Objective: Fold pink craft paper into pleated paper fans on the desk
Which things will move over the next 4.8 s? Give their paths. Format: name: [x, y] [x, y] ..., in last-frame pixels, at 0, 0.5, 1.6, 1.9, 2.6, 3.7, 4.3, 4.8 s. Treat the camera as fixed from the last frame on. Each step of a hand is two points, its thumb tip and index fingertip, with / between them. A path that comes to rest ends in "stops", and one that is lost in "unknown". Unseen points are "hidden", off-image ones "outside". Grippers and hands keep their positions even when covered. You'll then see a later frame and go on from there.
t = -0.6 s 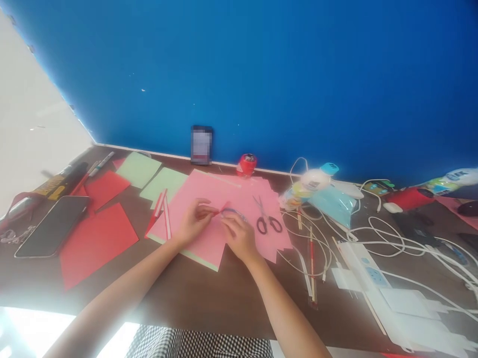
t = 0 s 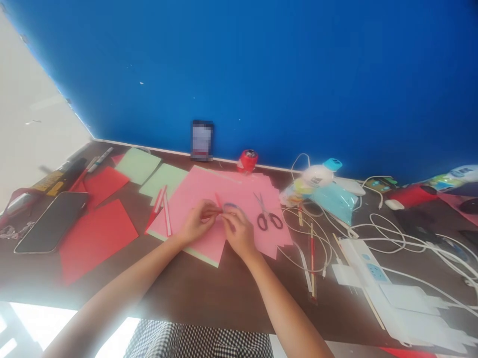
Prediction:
left hand: [216, 215]/[215, 208] [216, 218]/[219, 212] [215, 218]/[221, 213] [209, 211]/[213, 205] [216, 218]/[221, 211] [213, 219]/[218, 223] [210, 204]/[207, 203] [213, 205]/[216, 201]
right hand: [225, 218]/[220, 216] [225, 218]/[219, 216] [223, 217]/[218, 213] [229, 215]/[226, 210] [224, 218]/[219, 216] [226, 216]/[230, 202] [230, 220]/[220, 212] [229, 220]/[219, 212]

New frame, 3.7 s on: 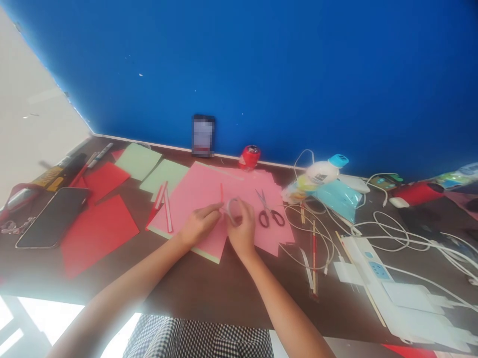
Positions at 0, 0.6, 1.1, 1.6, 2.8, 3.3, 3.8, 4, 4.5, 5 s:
narrow red paper strip: [222, 195] [218, 200] [217, 199] [222, 202] [222, 201] [218, 203] stops
left hand: [215, 216]/[220, 220] [212, 201]/[209, 199] [215, 202]/[218, 198] [211, 199]/[216, 199] [221, 208]/[223, 200] [218, 205]/[219, 202] [209, 196]/[212, 198] [207, 195]/[210, 195] [208, 195]/[211, 195] [216, 202]/[221, 205]
right hand: [228, 213]/[232, 198] [232, 217]/[222, 209] [232, 217]/[221, 209] [235, 215]/[223, 210] stops

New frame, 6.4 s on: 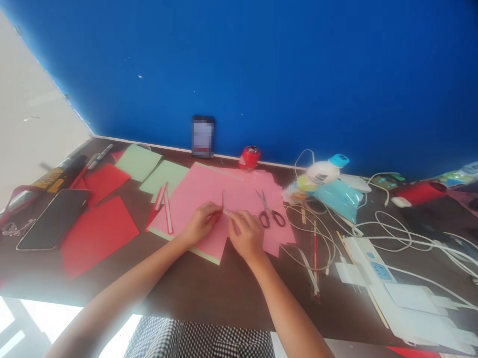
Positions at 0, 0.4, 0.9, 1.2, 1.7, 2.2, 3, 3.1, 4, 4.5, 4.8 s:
small roll of tape: [233, 215] [234, 216] [236, 218] [238, 219] [240, 220] [242, 221] [246, 220] [246, 220] [240, 220] [233, 221] [232, 221]
left hand: [217, 214]/[225, 214] [217, 213]/[225, 213] [217, 213]/[226, 213] [218, 213]/[225, 214] [215, 214]/[225, 214] [213, 214]/[226, 211] [211, 215]/[226, 209] [211, 215]/[225, 208] [216, 208]/[220, 208] [216, 204]/[220, 202] [214, 202]/[216, 204]
right hand: [234, 216]/[228, 213] [235, 215]/[229, 212] [236, 215]/[230, 212] [236, 214]/[232, 211] [238, 214]/[233, 210] [239, 213]/[235, 210] [243, 212]/[238, 208] [245, 211]/[239, 208] [238, 216]/[233, 214] [231, 221]/[224, 217] [231, 221]/[224, 218]

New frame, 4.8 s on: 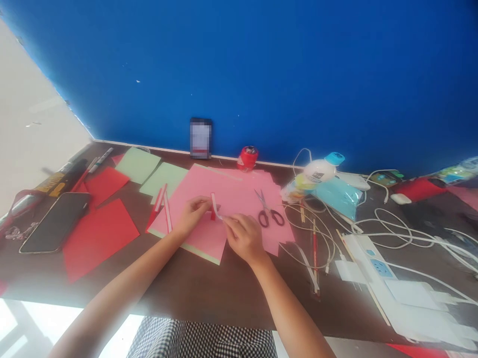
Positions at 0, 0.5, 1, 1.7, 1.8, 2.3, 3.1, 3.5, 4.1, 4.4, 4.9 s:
small roll of tape: [230, 221] [228, 220] [234, 222] [239, 223] [241, 223] [244, 222] stops
narrow red paper strip: [214, 207] [210, 208] [214, 206] [220, 210] [221, 211] [223, 215] [221, 223] [220, 226] stops
left hand: [212, 202]/[215, 204] [209, 199]/[210, 202] [214, 203]/[214, 203] [220, 211]/[217, 205] [220, 211]/[217, 206] [222, 215]/[219, 209] [221, 214]/[222, 206] [222, 218]/[223, 209] stops
right hand: [229, 221]/[223, 218] [228, 222]/[219, 218] [230, 218]/[227, 215] [232, 214]/[234, 219] [234, 213]/[235, 219] [237, 211]/[238, 217] [238, 210]/[238, 212] stops

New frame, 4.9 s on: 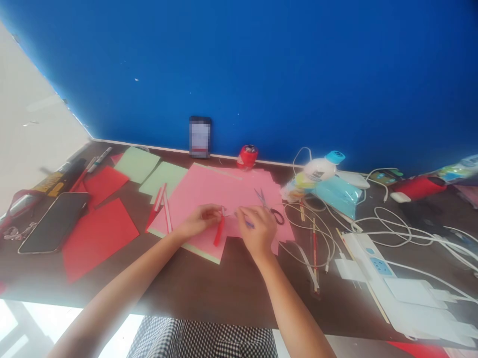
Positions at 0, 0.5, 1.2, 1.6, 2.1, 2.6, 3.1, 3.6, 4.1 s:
small roll of tape: [246, 221] [235, 220] [235, 221] [237, 222] [238, 221] [236, 220] [235, 219] [233, 218] hidden
narrow red paper strip: [220, 228] [217, 222] [221, 218] stops
left hand: [222, 219]/[224, 212] [219, 209]/[222, 209] [216, 204]/[216, 208] [218, 207]/[211, 205] [219, 211]/[215, 209] [221, 213]/[219, 209] [221, 212]/[215, 209] [220, 211]/[208, 210] [218, 209]/[205, 210]
right hand: [241, 209]/[240, 210] [229, 217]/[228, 217] [231, 217]/[230, 218] [228, 216]/[230, 212] [235, 213]/[233, 215] [233, 215]/[230, 217] [232, 216]/[228, 218] stops

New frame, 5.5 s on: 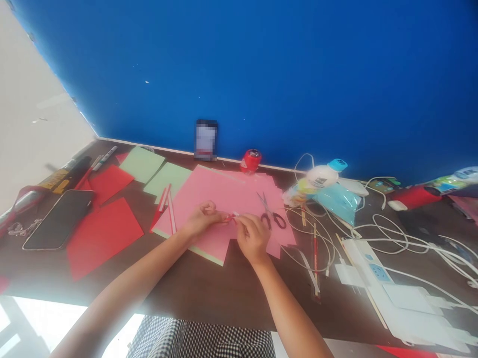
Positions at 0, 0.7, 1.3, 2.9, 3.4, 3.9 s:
narrow red paper strip: [228, 218] [218, 208] [230, 217] hidden hidden hidden
left hand: [226, 215]/[212, 212] [217, 205]/[212, 204] [231, 220]/[232, 208] [117, 175]/[115, 171] [80, 186]/[77, 192] [97, 176]/[87, 179]
right hand: [242, 219]/[236, 219] [257, 214]/[254, 213] [240, 223]/[235, 221] [236, 225]/[232, 224] [240, 224]/[235, 217] [239, 224]/[233, 218]

